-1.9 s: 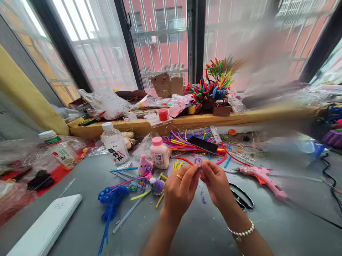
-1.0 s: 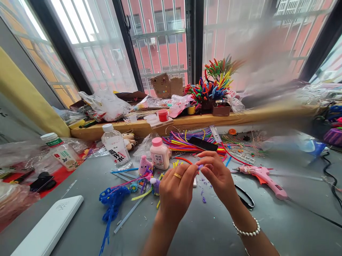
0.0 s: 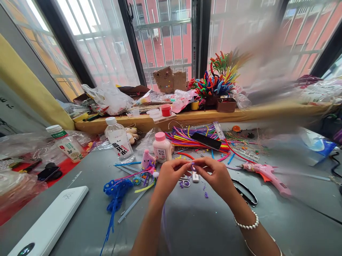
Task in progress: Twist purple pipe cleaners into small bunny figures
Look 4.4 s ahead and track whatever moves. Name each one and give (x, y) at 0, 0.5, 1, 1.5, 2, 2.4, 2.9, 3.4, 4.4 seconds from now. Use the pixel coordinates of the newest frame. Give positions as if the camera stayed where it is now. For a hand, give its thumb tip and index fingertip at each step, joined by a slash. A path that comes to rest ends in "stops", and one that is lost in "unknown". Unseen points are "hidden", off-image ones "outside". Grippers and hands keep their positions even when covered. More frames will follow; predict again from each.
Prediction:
purple pipe cleaner: (192, 166) (192, 162) (193, 164) (198, 167) (194, 165) (193, 165) (198, 157) (190, 160) (192, 161)
left hand: (192, 165)/(194, 166) (192, 162)/(191, 163) (192, 163)/(193, 162) (197, 168)/(197, 167) (194, 168)/(194, 167) (193, 165)/(194, 163) (201, 167)/(203, 177) (190, 157)/(193, 158) (195, 160)/(198, 160)
right hand: (195, 168)/(190, 165) (194, 166)/(193, 164) (196, 166)/(198, 168) (200, 165)/(197, 171) (198, 163)/(197, 166) (196, 164)/(195, 164) (203, 158)/(203, 157) (196, 162)/(194, 161) (200, 162)/(198, 163)

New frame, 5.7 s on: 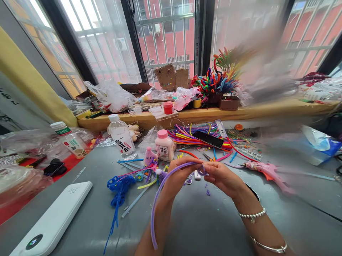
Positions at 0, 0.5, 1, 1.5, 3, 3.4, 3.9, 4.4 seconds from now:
purple pipe cleaner: (199, 166) (195, 162) (195, 163) (193, 162) (197, 165) (197, 164) (198, 165) (195, 162)

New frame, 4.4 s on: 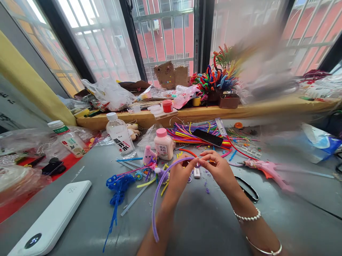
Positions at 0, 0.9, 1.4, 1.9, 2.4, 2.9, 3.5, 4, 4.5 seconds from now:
purple pipe cleaner: (194, 161) (199, 166) (199, 167) (199, 167) (199, 168) (196, 163) (194, 160) (195, 161) (198, 156)
left hand: (199, 158)/(198, 165) (200, 162)/(201, 167) (201, 164)/(203, 169) (201, 164)/(202, 170) (201, 164)/(204, 167) (198, 161)/(199, 163) (195, 157)/(195, 159) (194, 157)/(194, 159) (201, 161)/(199, 159)
right hand: (198, 160)/(199, 164) (203, 166)/(198, 171) (204, 170)/(201, 174) (204, 169)/(200, 173) (204, 169)/(200, 172) (201, 167)/(198, 170) (198, 161)/(194, 163) (200, 159)/(195, 161) (203, 157)/(200, 160)

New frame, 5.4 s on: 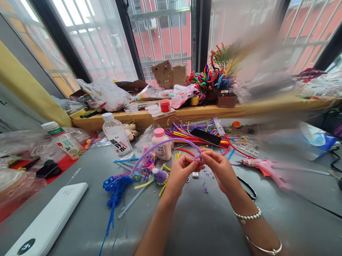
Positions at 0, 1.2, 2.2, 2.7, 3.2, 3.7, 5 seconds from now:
purple pipe cleaner: (199, 156) (197, 159) (197, 157) (200, 158) (197, 157) (199, 156) (204, 161)
left hand: (201, 160)/(195, 166) (202, 163)/(194, 157) (200, 162)/(195, 157) (201, 162)/(200, 160) (197, 161)/(198, 163) (197, 160)/(197, 161) (204, 165)/(205, 166)
right hand: (202, 155)/(200, 157) (204, 158)/(199, 158) (203, 155)/(203, 158) (204, 154)/(203, 156) (201, 158)/(199, 159) (201, 159)/(201, 164) (204, 161)/(204, 161)

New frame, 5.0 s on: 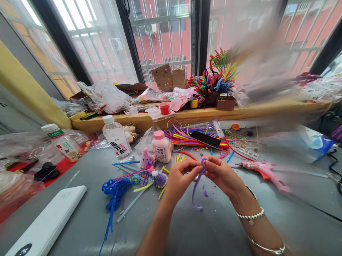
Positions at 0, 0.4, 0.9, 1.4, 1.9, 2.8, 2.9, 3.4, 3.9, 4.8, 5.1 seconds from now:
purple pipe cleaner: (204, 164) (203, 163) (201, 165) (201, 164) (206, 167) (208, 169) (207, 168) (207, 169) (190, 157) (196, 158) (198, 158)
left hand: (203, 168)/(205, 169) (206, 169)/(203, 166) (204, 167)/(201, 168) (199, 163)/(203, 164) (207, 172)/(205, 171) (209, 173)/(207, 174) (209, 173)/(207, 174) (209, 174)/(207, 173) (191, 159)/(190, 156) (196, 164)/(197, 156) (197, 165)/(197, 159)
right hand: (204, 164)/(203, 164) (203, 162)/(203, 163) (203, 157)/(199, 162) (201, 160)/(203, 164) (209, 158)/(203, 162) (210, 162)/(204, 164) (211, 161)/(205, 163) (210, 159)/(205, 163) (192, 165)/(194, 167) (195, 164)/(194, 164) (196, 165)/(195, 164)

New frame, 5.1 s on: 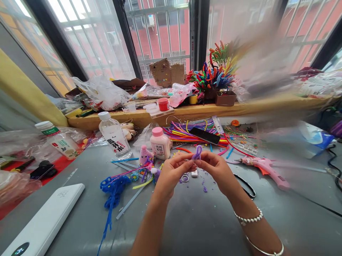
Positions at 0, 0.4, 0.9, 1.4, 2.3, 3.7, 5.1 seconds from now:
purple pipe cleaner: (197, 154) (198, 155) (198, 157) (197, 158) (195, 159) (194, 160) (196, 172)
left hand: (196, 162)/(197, 155) (197, 161)/(197, 156) (197, 162)/(197, 157) (194, 159)/(195, 159) (197, 161)/(193, 158) (194, 161)/(189, 159) (199, 171)/(196, 175)
right hand: (195, 161)/(194, 160) (198, 158)/(197, 160) (198, 160)/(198, 161) (198, 159)/(198, 161) (196, 161)/(196, 161) (194, 161)/(192, 161) (195, 176)/(194, 177)

